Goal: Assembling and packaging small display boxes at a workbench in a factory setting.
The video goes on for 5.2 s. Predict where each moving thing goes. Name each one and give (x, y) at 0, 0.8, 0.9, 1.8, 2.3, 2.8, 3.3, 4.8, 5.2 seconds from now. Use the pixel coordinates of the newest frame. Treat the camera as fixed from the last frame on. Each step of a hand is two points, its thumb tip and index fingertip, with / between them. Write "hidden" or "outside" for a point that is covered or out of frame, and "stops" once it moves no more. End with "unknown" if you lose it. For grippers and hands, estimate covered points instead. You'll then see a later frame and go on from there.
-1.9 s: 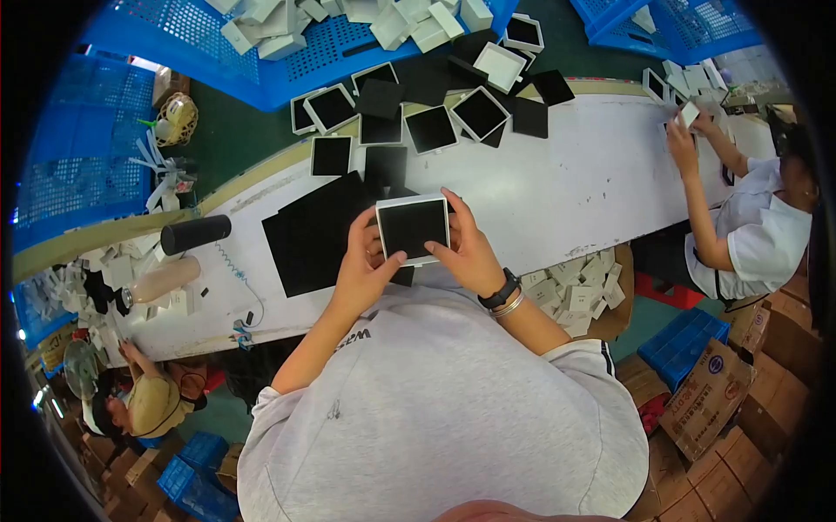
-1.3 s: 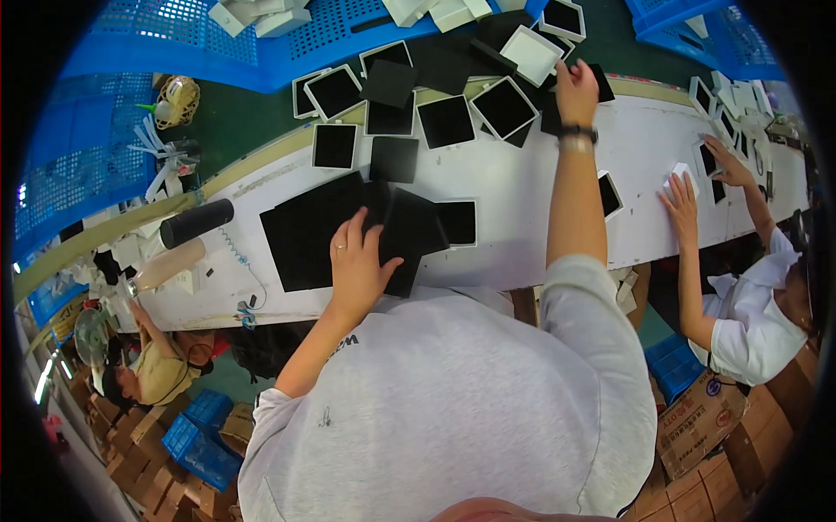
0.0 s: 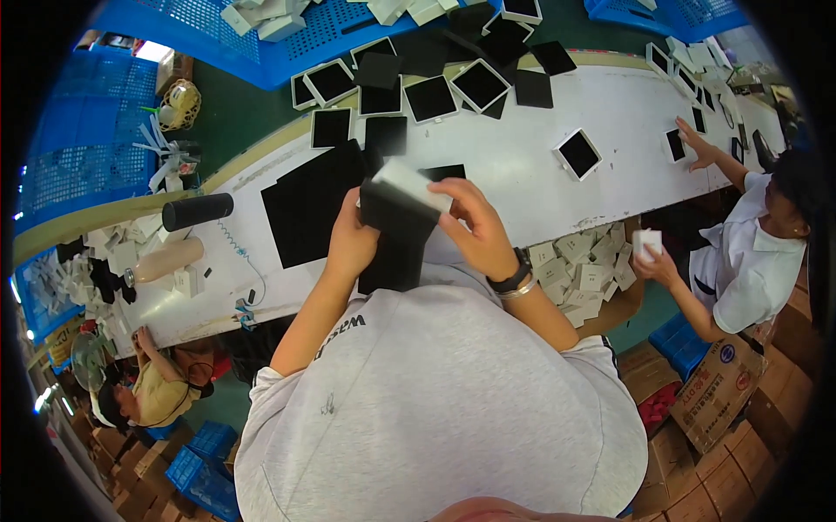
white box tray: (413, 185) (421, 273) (420, 273) (409, 222) (420, 216) (468, 186) (604, 149) stops
black foam square: (396, 215) (395, 234) (403, 228) (417, 230) (419, 221) (470, 190) (604, 149) stops
white box tray: hidden hidden hidden hidden hidden hidden hidden (385, 171) (425, 151)
black foam square: hidden hidden hidden hidden hidden hidden (325, 222) (340, 258) (334, 226)
white box tray: hidden hidden hidden hidden hidden hidden hidden (344, 225) (295, 203)
left hand: (383, 217)/(377, 191) (401, 294)/(407, 193) (400, 290)/(397, 188) (430, 283)/(363, 186) (415, 224)/(395, 190) (435, 213)/(399, 152) (342, 238)/(313, 191) (293, 266)/(306, 234) (327, 241)/(318, 226)
right hand: (432, 234)/(435, 188) (425, 243)/(411, 209) (432, 235)/(421, 204) (437, 231)/(455, 176) (433, 208)/(443, 177) (500, 190)/(493, 176) (496, 33)/(514, 19) (409, 215)/(413, 182) (445, 187)/(447, 161)

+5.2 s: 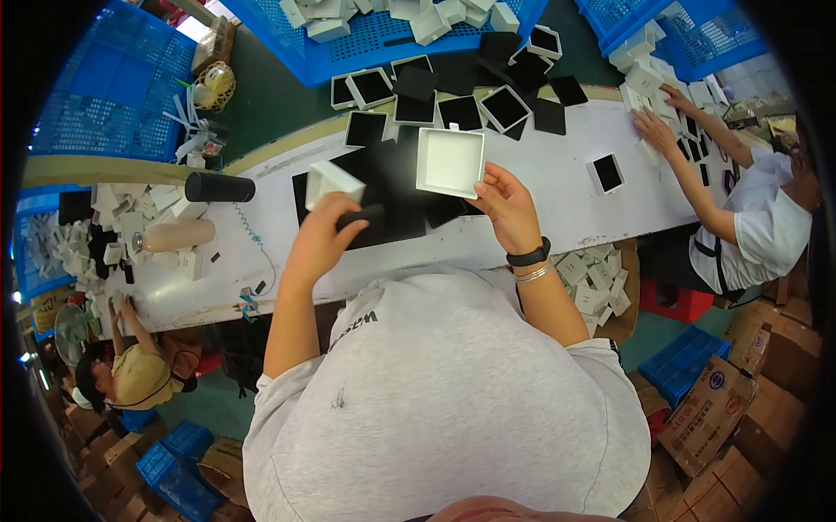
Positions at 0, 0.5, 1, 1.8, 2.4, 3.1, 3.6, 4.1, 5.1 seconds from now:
white box tray: (449, 162) (412, 217) (420, 217) (433, 232) (578, 172) stops
black foam square: (362, 218) (410, 236) (420, 224) (434, 235) (578, 172) stops
white box tray: (333, 187) (364, 168) (364, 168) (364, 168) (366, 193) (388, 176) (397, 188) (394, 156) (438, 219)
black foam square: (415, 84) (415, 84) (415, 84) (415, 84) (415, 84) (415, 84) (417, 82) (418, 155) (436, 237)
left hand: (360, 225)/(353, 211) (403, 219)/(398, 205) (418, 229)/(384, 178) (427, 207)/(423, 190) (355, 208)/(325, 185) (366, 189)/(361, 178) (385, 212)/(377, 196) (382, 186)/(373, 169) (427, 221)/(420, 207)
right hand: (476, 187)/(477, 166) (446, 245)/(434, 211) (448, 233)/(443, 207) (449, 229)/(458, 229) (464, 87)/(467, 92) (530, 173)/(530, 177) (411, 101)/(415, 82) (425, 169)/(436, 145) (442, 239)/(444, 203)

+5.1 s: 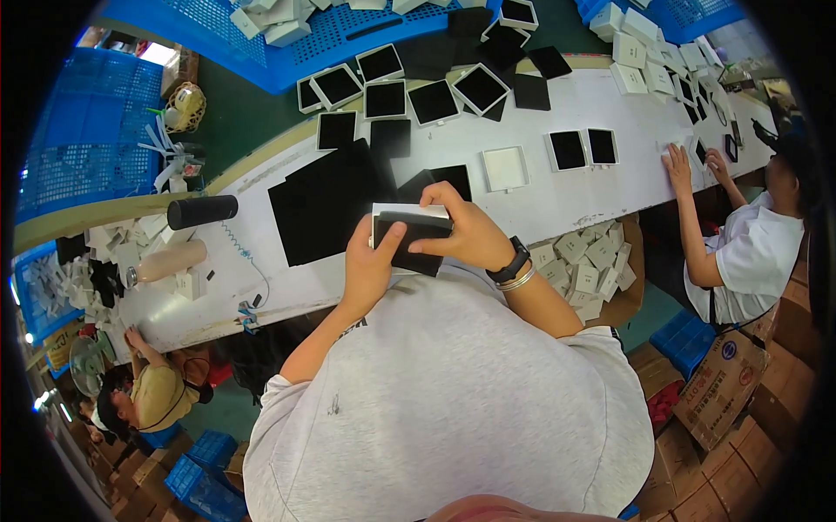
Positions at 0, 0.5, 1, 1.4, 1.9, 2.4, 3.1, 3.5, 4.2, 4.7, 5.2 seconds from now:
white box tray: (410, 224) (405, 240) (423, 226) (441, 209) (608, 92) (608, 92) (608, 92) hidden hidden hidden hidden
black foam square: (410, 244) (411, 261) (423, 227) (441, 210) (610, 91) (610, 91) (610, 91) hidden hidden hidden hidden
white box tray: (503, 168) (503, 168) (503, 168) (503, 168) (503, 168) (503, 168) (502, 182) (454, 199) (433, 223) (426, 230) (486, 224)
black foam square: (415, 187) (415, 187) (415, 187) (422, 193) (430, 201) (504, 180) (507, 188) (453, 210) (434, 227) (427, 233) (486, 225)
left hand: (400, 227)/(394, 211) (398, 243)/(395, 235) (418, 239)/(398, 195) (435, 243)/(419, 179) (415, 202)/(415, 183) (495, 185)/(493, 172) (498, 186)/(476, 146) (444, 221)/(422, 191) (414, 241)/(391, 185) (416, 215)/(406, 199) (474, 211)/(468, 198)
right hand: (418, 244)/(417, 205) (417, 246)/(420, 223) (433, 244)/(447, 187) (456, 235)/(465, 180) (563, 120)/(549, 121) (487, 49)/(495, 45) (514, 177)/(509, 174) (457, 235)/(471, 188) (435, 256)/(457, 198) (443, 240)/(447, 212) (502, 203)/(500, 214)

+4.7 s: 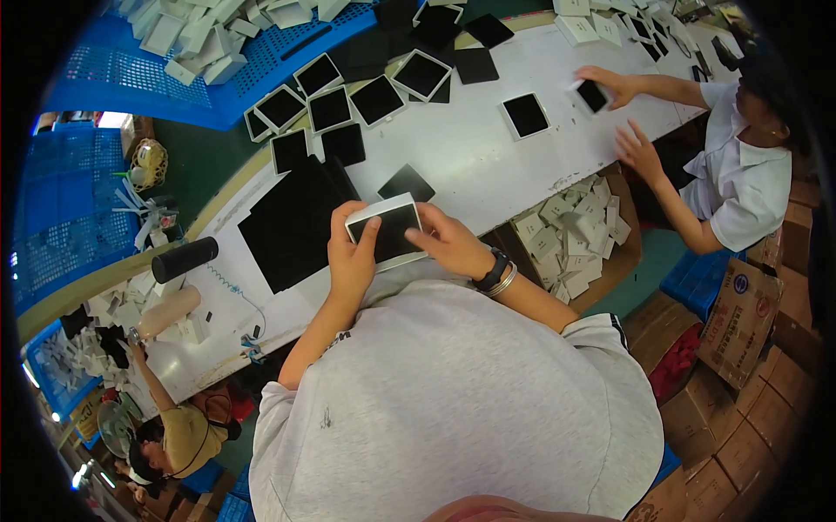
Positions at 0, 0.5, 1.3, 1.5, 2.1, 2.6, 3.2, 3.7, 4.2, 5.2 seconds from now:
white box tray: (388, 232) (453, 210) hidden hidden (513, 128) (513, 128) (513, 128) (513, 128) hidden hidden
black foam square: (388, 235) (453, 211) hidden hidden (513, 128) (513, 128) (513, 128) (513, 128) hidden hidden
white box tray with black insert: (290, 151) (290, 151) (290, 151) (290, 151) (290, 151) (290, 151) (290, 151) (290, 151) (353, 157) hidden
white box tray with black insert: (281, 108) (281, 108) (281, 108) (281, 108) (294, 108) (316, 113) (289, 97) (491, 144) (559, 121) hidden
white box tray with black insert: (257, 123) (257, 123) (257, 123) (257, 123) (257, 123) (257, 123) (280, 85) hidden hidden hidden
white box tray with black insert: (329, 110) (329, 110) (329, 110) (329, 110) (329, 110) (329, 110) (329, 110) (329, 110) (420, 128) (495, 157)
white box tray with black insert: (378, 100) (378, 100) (378, 100) (378, 100) (378, 100) (378, 100) (378, 100) (378, 100) (466, 112) (527, 119)
white box tray with black insert: (422, 74) (422, 74) (422, 74) (422, 74) (422, 74) (422, 74) (512, 66) (540, 79) stops
white box tray with black insert: (317, 76) (317, 76) (317, 76) (317, 76) (317, 76) (317, 76) (317, 76) (317, 76) (317, 76) (342, 71)
black foam square: hidden hidden (361, 63) (362, 55) (362, 167) (425, 144) (505, 107) (522, 157) (526, 143) (509, 163)
black foam square: (344, 145) (344, 145) (344, 145) (344, 145) (342, 152) (421, 115) (451, 75) stops
left hand: (375, 219)/(363, 205) (437, 201)/(430, 188) (447, 190)/(437, 179) (373, 187)/(364, 175) (286, 116)/(270, 116) (312, 126)/(294, 124) (289, 116)/(280, 110) (469, 143)/(457, 119) (442, 153)/(417, 122) (366, 96)/(356, 75)
right hand: (408, 238)/(408, 208) (466, 185)/(468, 196) (368, 62)/(372, 38) (368, 43)/(373, 42) (359, 164)/(351, 157) (430, 145)/(428, 125) (508, 113)/(519, 96) (530, 160)/(521, 136) (539, 138)/(542, 129) (513, 167)/(503, 144)

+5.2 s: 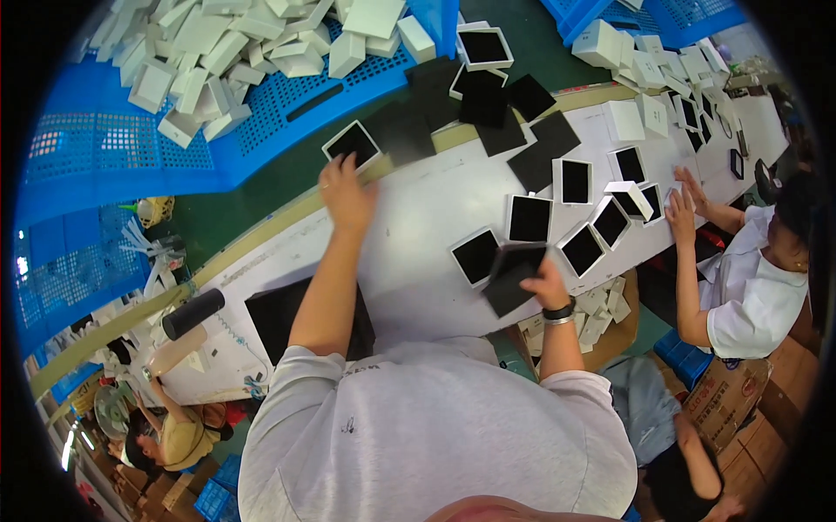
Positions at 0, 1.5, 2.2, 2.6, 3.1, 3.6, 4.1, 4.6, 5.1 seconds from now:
white box tray with black insert: (351, 147) (366, 263) (353, 323) (343, 326) (364, 356) (367, 347) (372, 338) (369, 337) (401, 314)
black foam square: (515, 278) (342, 353) (382, 383) (366, 396) (382, 368) (407, 368) (416, 378) (441, 376) (407, 358)
left hand: (375, 182)/(366, 159) (345, 330)/(347, 301) (337, 363)/(333, 336) (328, 367)/(320, 340) (381, 405)/(317, 357) (353, 380)/(324, 340) (372, 397)/(324, 345) (364, 378)/(329, 338) (393, 335)/(375, 306)
right hand: (518, 285)/(513, 253) (367, 367)/(347, 365) (382, 387)/(382, 371) (380, 390)/(358, 383) (393, 367)/(380, 359) (392, 376)/(384, 347) (402, 376)/(388, 360) (410, 380)/(407, 353) (416, 352)/(407, 330)

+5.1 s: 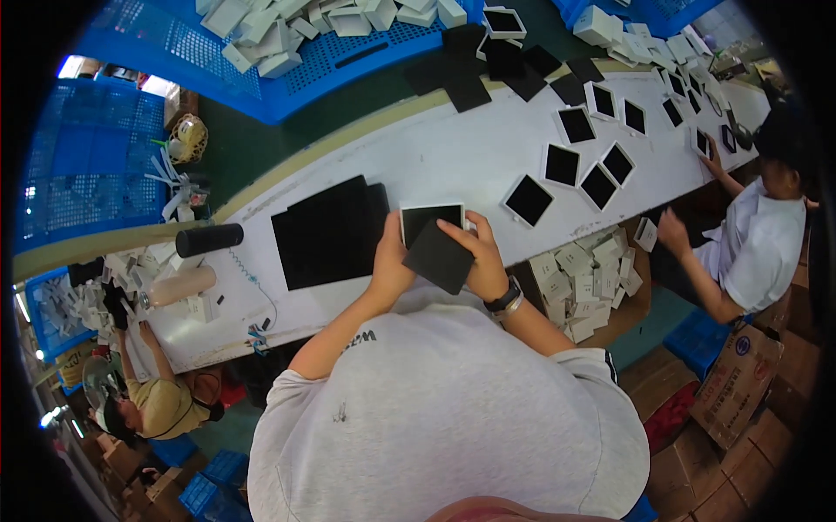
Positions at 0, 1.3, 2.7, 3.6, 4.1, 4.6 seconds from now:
white box tray with black insert: (432, 224) (567, 133) stops
black foam square: (440, 257) (568, 37) (408, 157) (404, 228) (414, 257) (426, 251)
white box tray: hidden hidden (406, 151) (403, 221) (414, 250) (426, 251)
left hand: (425, 240)/(411, 206) (262, 42)/(240, 25) (401, 185)/(349, 123) (379, 228)/(360, 193) (395, 240)/(389, 226) (404, 237)/(398, 226)
right hand: (448, 255)/(443, 221) (546, 31)/(549, 15) (429, 163)/(420, 156) (432, 230)/(444, 232) (435, 239)/(437, 217) (443, 235)/(446, 230)

